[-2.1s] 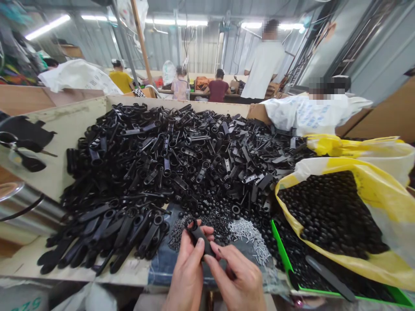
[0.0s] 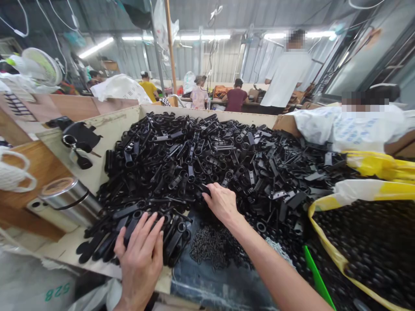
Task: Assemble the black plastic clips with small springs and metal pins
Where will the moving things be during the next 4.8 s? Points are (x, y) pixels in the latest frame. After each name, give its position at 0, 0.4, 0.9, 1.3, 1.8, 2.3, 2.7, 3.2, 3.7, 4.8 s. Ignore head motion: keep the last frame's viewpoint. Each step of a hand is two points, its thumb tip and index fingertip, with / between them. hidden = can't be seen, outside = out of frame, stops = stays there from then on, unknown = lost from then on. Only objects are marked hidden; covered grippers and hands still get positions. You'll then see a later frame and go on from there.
black plastic clip with ring end: (205, 190) (206, 249) (205, 263) (209, 276) (220, 276) (223, 285) (223, 289) (228, 309) (222, 297) (211, 268)
thin metal pick tool: (206, 186) (216, 195) (230, 207) (239, 207) hidden hidden hidden (253, 295) hidden hidden
left hand: (159, 233)/(165, 218) (206, 235)/(197, 217) (217, 241)/(213, 244) (218, 259)/(218, 251) (230, 283)/(226, 270) (233, 291)/(231, 275) (229, 291)/(232, 284) (232, 309)/outside (223, 309)/(226, 295) (209, 269)/(211, 276)
right hand: (206, 193)/(206, 190) (213, 250)/(207, 271) (233, 213)/(232, 214) (239, 214)/(235, 216) (232, 269)/(230, 278) (236, 273)/(233, 284) (236, 280)/(236, 297) (238, 301)/(239, 297) (228, 282)/(221, 275) (247, 273)/(245, 281)

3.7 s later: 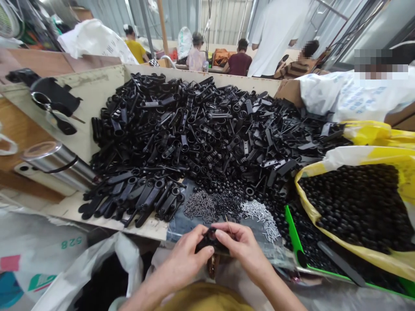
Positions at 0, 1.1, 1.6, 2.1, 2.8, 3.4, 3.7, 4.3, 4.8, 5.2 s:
black plastic clip with ring end: (209, 242) (201, 223) (193, 228) (198, 239) (195, 228) (187, 231) (188, 229) (193, 228) (198, 233) (198, 229)
thin metal pick tool: hidden hidden hidden hidden (223, 222) (233, 220) (219, 210) (228, 229) (226, 232) (231, 231)
left hand: (209, 249)/(212, 241) (199, 224)/(201, 229) (195, 225)/(198, 225) (202, 236)/(204, 243) (206, 225)/(204, 241) (198, 228)/(194, 236) (199, 226)/(193, 237) (209, 226)/(206, 235) (213, 235)/(206, 245) (213, 229)/(210, 237)
right hand: (214, 231)/(209, 227) (231, 225)/(229, 231) (207, 223)/(206, 232) (207, 232)/(209, 241) (207, 223)/(207, 230) (227, 216)/(222, 220) (220, 214)/(216, 220) (215, 225)/(213, 235) (210, 231)/(210, 239) (216, 230)/(212, 234)

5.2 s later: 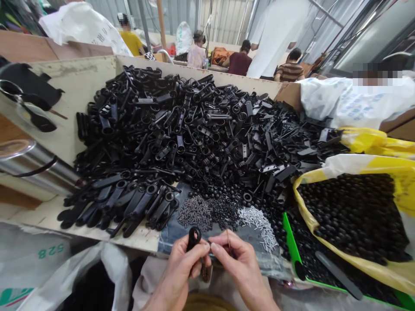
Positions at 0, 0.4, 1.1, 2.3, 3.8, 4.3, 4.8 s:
black plastic clip with ring end: (193, 240) (197, 241) (200, 242) (204, 241) (198, 241) stops
thin metal pick tool: (229, 244) (232, 253) (231, 248) (222, 251) (203, 246) (202, 246) (200, 242)
left hand: (210, 241)/(206, 250) (211, 242)/(209, 251) (217, 238)/(214, 248) (207, 247)/(207, 237) (205, 243)/(204, 241) (203, 244)/(203, 241) (199, 240)/(200, 233)
right hand: (213, 243)/(208, 245) (215, 247)/(210, 249) (219, 247)/(213, 246) (212, 245)/(208, 254) (218, 259)/(205, 256) (217, 264)/(207, 262) (209, 256)/(203, 251)

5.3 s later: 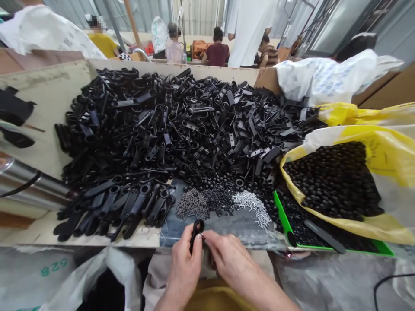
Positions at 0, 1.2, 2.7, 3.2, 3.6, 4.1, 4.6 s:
black plastic clip with ring end: (196, 233) (191, 235) (190, 233) (193, 230) (195, 226) (197, 222) (192, 228)
thin metal pick tool: (203, 237) (199, 240) (198, 235) (205, 237) (256, 176) (228, 204) (205, 232)
right hand: (210, 242)/(203, 246) (209, 246)/(203, 251) (212, 251)/(201, 241) (210, 246)/(208, 240) (254, 176)/(260, 182) (238, 203)/(238, 211) (212, 232)/(207, 229)

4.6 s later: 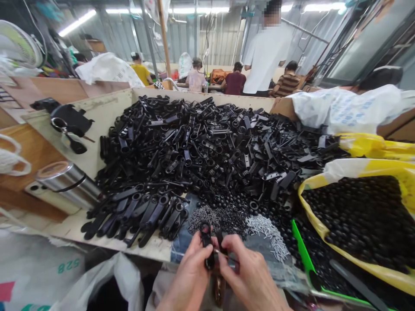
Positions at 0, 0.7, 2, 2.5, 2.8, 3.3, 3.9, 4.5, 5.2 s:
black plastic clip with ring end: (207, 244) (213, 240) (205, 236) (115, 211) (113, 214) hidden hidden hidden hidden
black plastic clip with ring end: hidden hidden hidden hidden (150, 183) (193, 231) (202, 240) (208, 258) (214, 258)
thin metal pick tool: (220, 251) hidden hidden (161, 178) (148, 177) (188, 180) (234, 184) (234, 210) (234, 265)
flat black plastic cover piece: (220, 241) (215, 243) (204, 238) hidden hidden hidden hidden hidden hidden
left hand: (213, 243)/(211, 228) (215, 240)/(214, 230) (198, 246)/(205, 251) (125, 202)/(128, 203) (117, 206)/(121, 202) (191, 224)/(198, 221) (209, 221)/(212, 222) (212, 243)/(216, 239) (224, 269)/(223, 247)
right hand: (227, 253)/(222, 248) (221, 258)/(213, 237) unknown

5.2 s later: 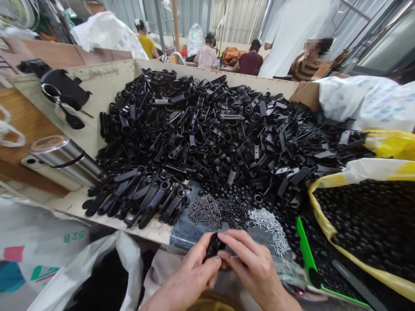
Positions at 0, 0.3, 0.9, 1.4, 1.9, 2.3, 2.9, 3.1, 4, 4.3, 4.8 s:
black plastic clip with ring end: (213, 247) (213, 249) (216, 249) (209, 248) (208, 267) (206, 227) (196, 234) (198, 231) (198, 236) (197, 235) (202, 239)
thin metal pick tool: (233, 257) (232, 250) (231, 241) (230, 234) hidden hidden hidden (239, 231) (237, 241) (236, 241) (236, 253)
left hand: (223, 259)/(222, 236) (222, 248)/(224, 248) (215, 252)/(225, 241) (218, 254)/(204, 237) (217, 276)/(216, 259) (202, 227)/(205, 229) (207, 231)/(202, 243) (215, 230)/(210, 239) (216, 234)/(208, 244) (216, 232)/(209, 241) (220, 234)/(210, 245)
right hand: (226, 249)/(218, 238) (226, 254)/(214, 241) (218, 245)/(210, 231) (217, 234)/(207, 231) (216, 265)/(208, 247) (237, 232)/(232, 235) (226, 225)/(221, 231) (224, 230)/(220, 235) (221, 236)/(217, 239) (220, 238)/(215, 238) (222, 243)/(217, 242)

